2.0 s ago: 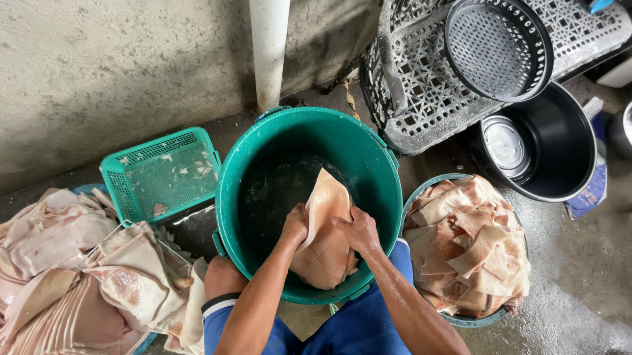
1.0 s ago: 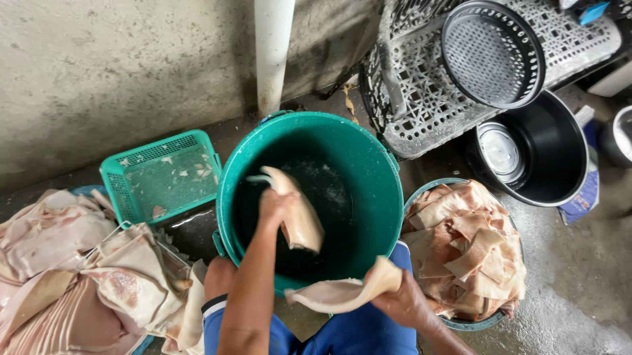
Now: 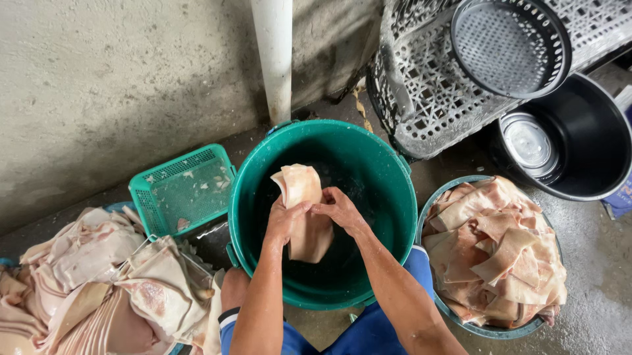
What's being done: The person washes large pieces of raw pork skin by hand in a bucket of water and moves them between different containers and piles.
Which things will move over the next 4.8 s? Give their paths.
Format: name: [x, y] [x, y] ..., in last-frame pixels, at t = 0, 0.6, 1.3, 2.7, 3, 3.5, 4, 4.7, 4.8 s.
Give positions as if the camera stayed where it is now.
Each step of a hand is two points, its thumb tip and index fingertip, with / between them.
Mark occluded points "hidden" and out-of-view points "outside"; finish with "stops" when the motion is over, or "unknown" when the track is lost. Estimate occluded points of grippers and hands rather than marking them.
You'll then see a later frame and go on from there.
bunch of large pork skin sheets: [305, 212] [320, 228] [290, 187] [306, 209] stops
left hand: [309, 202]/[306, 190] [315, 203]/[314, 196] [292, 193]/[287, 184] [288, 214]/[298, 213] [281, 198]/[296, 201] [277, 205]/[294, 207] [283, 214]/[290, 218] [291, 205]/[296, 213] [289, 208]/[293, 214]
right hand: [313, 209]/[319, 197] [326, 226]/[321, 216] [336, 284]/[333, 275] [310, 198]/[313, 197] [305, 187]/[302, 178] [308, 222]/[314, 217] [297, 208]/[303, 201] [329, 215]/[324, 206] [338, 202]/[346, 190]

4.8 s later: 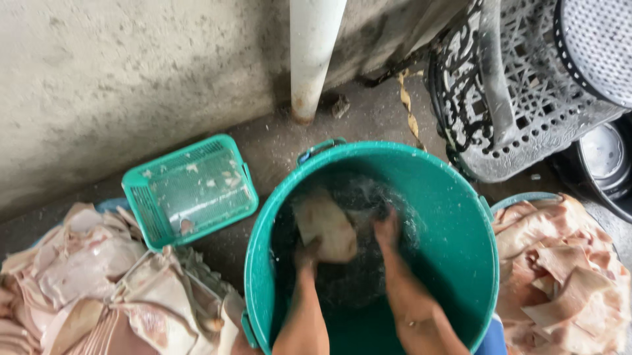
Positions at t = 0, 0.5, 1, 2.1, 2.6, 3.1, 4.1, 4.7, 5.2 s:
bunch of large pork skin sheets: [325, 227] [322, 262] [323, 233] [337, 248] [336, 244] [324, 254] [328, 258] [351, 250] [348, 306]
left hand: [309, 231]/[313, 234] [310, 250]/[316, 250] [306, 247]/[316, 243] [326, 244]/[317, 236] [339, 237]/[328, 237] [319, 247]/[320, 250] [319, 248]/[316, 243] [342, 272]/[334, 244] [351, 350]/[341, 322]
right hand: [368, 225]/[378, 210] [338, 196]/[343, 188] [325, 265]/[322, 258] [347, 241]/[350, 234] [332, 238]/[332, 229] [358, 205]/[360, 193] [338, 261]/[341, 259] [386, 288]/[382, 246] [382, 319]/[392, 294]

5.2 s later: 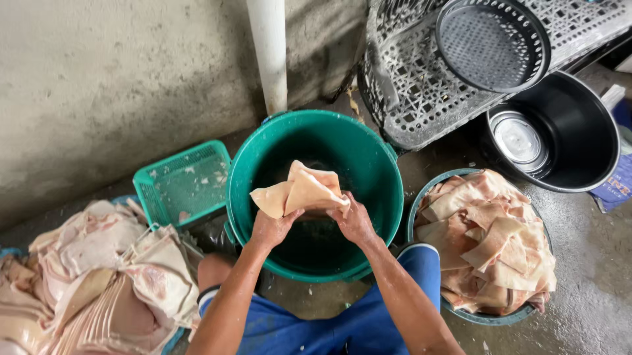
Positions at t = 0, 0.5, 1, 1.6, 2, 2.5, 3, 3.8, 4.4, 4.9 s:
bunch of large pork skin sheets: [304, 192] [300, 195] [301, 196] [303, 196] [302, 196] [303, 195] [304, 194] [302, 195] [299, 196] [387, 152]
left hand: [304, 208]/[297, 190] [297, 208]/[292, 195] [299, 207]/[293, 196] [300, 206]/[295, 197] [300, 205]/[294, 198] [300, 206]/[295, 197] [300, 205]/[295, 196] [300, 206]/[293, 198] [299, 207]/[292, 196] [399, 159]/[394, 146]
right hand: [332, 211]/[339, 196] [325, 212]/[333, 195] [326, 211]/[333, 196] [327, 210]/[333, 196] [327, 209]/[333, 196] [327, 210]/[332, 196] [327, 210]/[333, 196] [326, 210]/[332, 195] [325, 210]/[331, 196] [415, 189]/[428, 176]

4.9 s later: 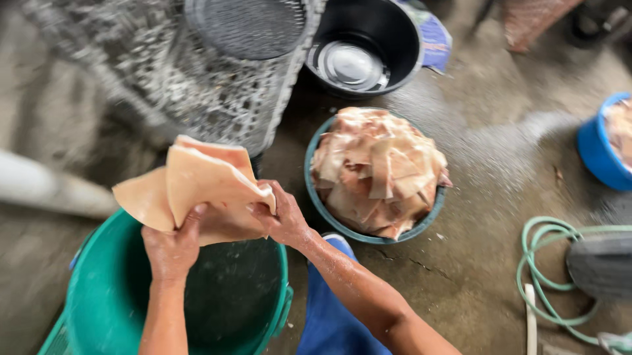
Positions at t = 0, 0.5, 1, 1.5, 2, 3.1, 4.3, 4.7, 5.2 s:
bunch of large pork skin sheets: [202, 192] [391, 126] [417, 156] [410, 163] stops
bunch of small pork skin pieces: hidden hidden hidden hidden hidden hidden [154, 253] [210, 293] [176, 279]
left hand: [202, 204]/[190, 194] [391, 104]/[380, 102] [411, 172]/[401, 138] [408, 159]/[405, 129] [253, 157]/[227, 120] [152, 280]/[146, 259] [141, 250]/[152, 244] [192, 281]/[199, 279] [180, 266]/[163, 272]
right hand: [250, 207]/[255, 185] [415, 135]/[419, 122] [416, 165]/[438, 157] [407, 162]/[430, 154] [261, 150]/[276, 114] [222, 258]/[232, 236] [147, 293]/[140, 273] [204, 274]/[209, 271] [240, 261]/[247, 254]

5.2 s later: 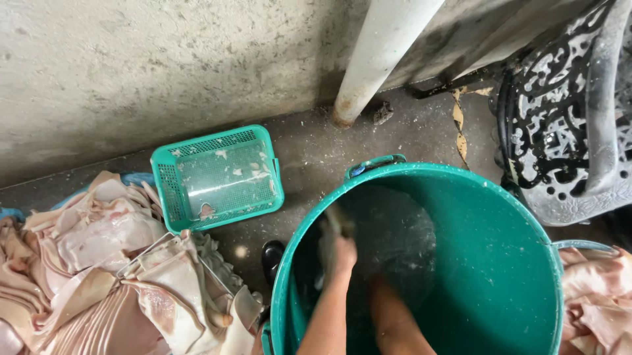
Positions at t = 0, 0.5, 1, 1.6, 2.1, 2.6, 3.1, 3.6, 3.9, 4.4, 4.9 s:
bunch of small pork skin pieces: [331, 240] [309, 247] [334, 250] [324, 253] [318, 241] [326, 247] [339, 284] [391, 266] [427, 350] outside outside
left hand: [346, 236]/[325, 219] [318, 246]/[315, 255] [321, 242]/[338, 239] [320, 241]/[314, 242] [329, 234]/[321, 235] [339, 249]/[326, 245] [354, 291]/[337, 277] [398, 284]/[398, 264] outside/[426, 348] outside outside
right hand: [360, 259]/[367, 256] [372, 254]/[375, 247] [355, 247]/[350, 216] [352, 235]/[350, 238] [345, 258]/[341, 254] [391, 259]/[379, 244] [366, 290]/[363, 284] [398, 289]/[386, 260] outside/[433, 339] outside outside

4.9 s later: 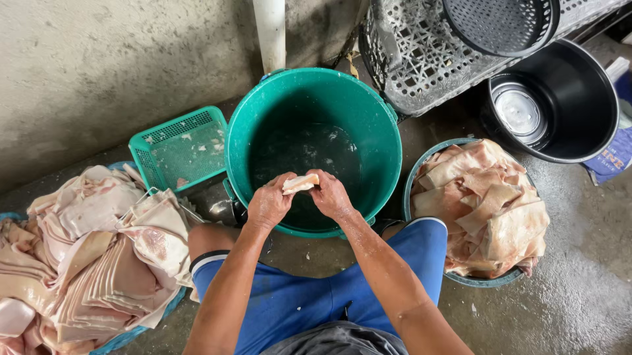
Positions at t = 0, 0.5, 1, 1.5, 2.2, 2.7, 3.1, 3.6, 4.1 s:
bunch of small pork skin pieces: [300, 183] [298, 181] [299, 180] [299, 179] [302, 177] [302, 176] [301, 176] [308, 169] [324, 154]
left hand: [294, 186]/[293, 174] [297, 183]/[291, 177] [297, 183]/[290, 175] [299, 182]/[290, 173] [293, 182]/[288, 177] [295, 181]/[288, 175] [294, 182]/[288, 175] [300, 170]/[296, 160] [315, 155]/[313, 148]
right hand: [310, 187]/[309, 175] [308, 187]/[308, 175] [306, 186]/[307, 178] [306, 185]/[308, 178] [303, 182]/[306, 173] [303, 182]/[306, 174] [302, 182]/[305, 175] [309, 173]/[312, 162] [327, 162]/[329, 148]

